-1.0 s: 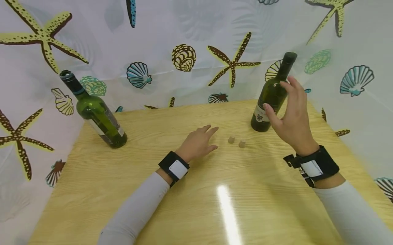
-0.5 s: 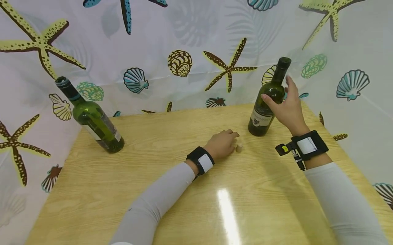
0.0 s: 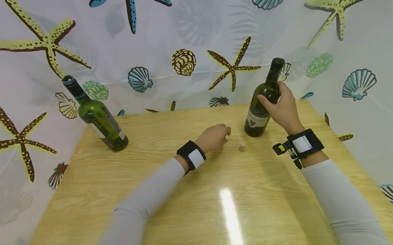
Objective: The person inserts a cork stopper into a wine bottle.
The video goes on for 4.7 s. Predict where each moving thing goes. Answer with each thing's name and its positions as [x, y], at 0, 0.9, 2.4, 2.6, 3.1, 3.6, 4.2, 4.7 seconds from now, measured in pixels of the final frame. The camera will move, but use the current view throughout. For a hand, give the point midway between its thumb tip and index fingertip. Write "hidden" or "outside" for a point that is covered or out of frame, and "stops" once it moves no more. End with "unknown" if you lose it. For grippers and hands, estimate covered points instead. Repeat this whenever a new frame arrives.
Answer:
dark green wine bottle with white label: [263, 105] [209, 126] [196, 141] stops
tan cork stopper: hidden [190, 86] [193, 94] stops
left hand: [228, 137] [198, 87] [197, 97] stops
right hand: [264, 89] [206, 114] [192, 133] stops

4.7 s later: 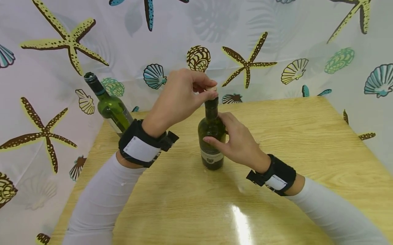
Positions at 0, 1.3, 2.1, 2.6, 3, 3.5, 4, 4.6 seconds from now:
dark green wine bottle with white label: [212, 136] [209, 131] [208, 97] [206, 91] [208, 92] [202, 89] stops
green wine bottle with teal neck band: [114, 112] [114, 112] [114, 112] [114, 112] [114, 112] [114, 112] [116, 115] [133, 117]
tan cork stopper: [212, 90] [211, 87] [206, 54] [205, 48] stops
left hand: [217, 93] [212, 122] [207, 88] [207, 82] [208, 82] [139, 82] [112, 98] [133, 102]
right hand: [209, 127] [212, 125] [209, 91] [207, 84] [209, 85] [242, 121] [252, 146] [248, 142]

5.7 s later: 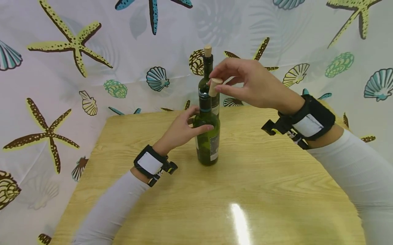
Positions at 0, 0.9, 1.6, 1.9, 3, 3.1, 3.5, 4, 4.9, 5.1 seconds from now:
green wine bottle with teal neck band: [208, 132] [216, 133] [217, 133] [219, 133] [220, 133] [220, 133] [223, 134] [224, 134] [220, 138] [222, 140]
tan cork stopper: [214, 86] [217, 88] [218, 88] [220, 88] [222, 90] [222, 89] [224, 90] [226, 90] [222, 95] [224, 96]
left hand: [210, 118] [219, 122] [219, 124] [221, 124] [221, 126] [222, 126] [225, 128] [226, 128] [220, 129] [219, 127]
right hand: [215, 89] [216, 89] [217, 94] [219, 93] [219, 95] [220, 95] [222, 96] [223, 95] [220, 135] [222, 136]

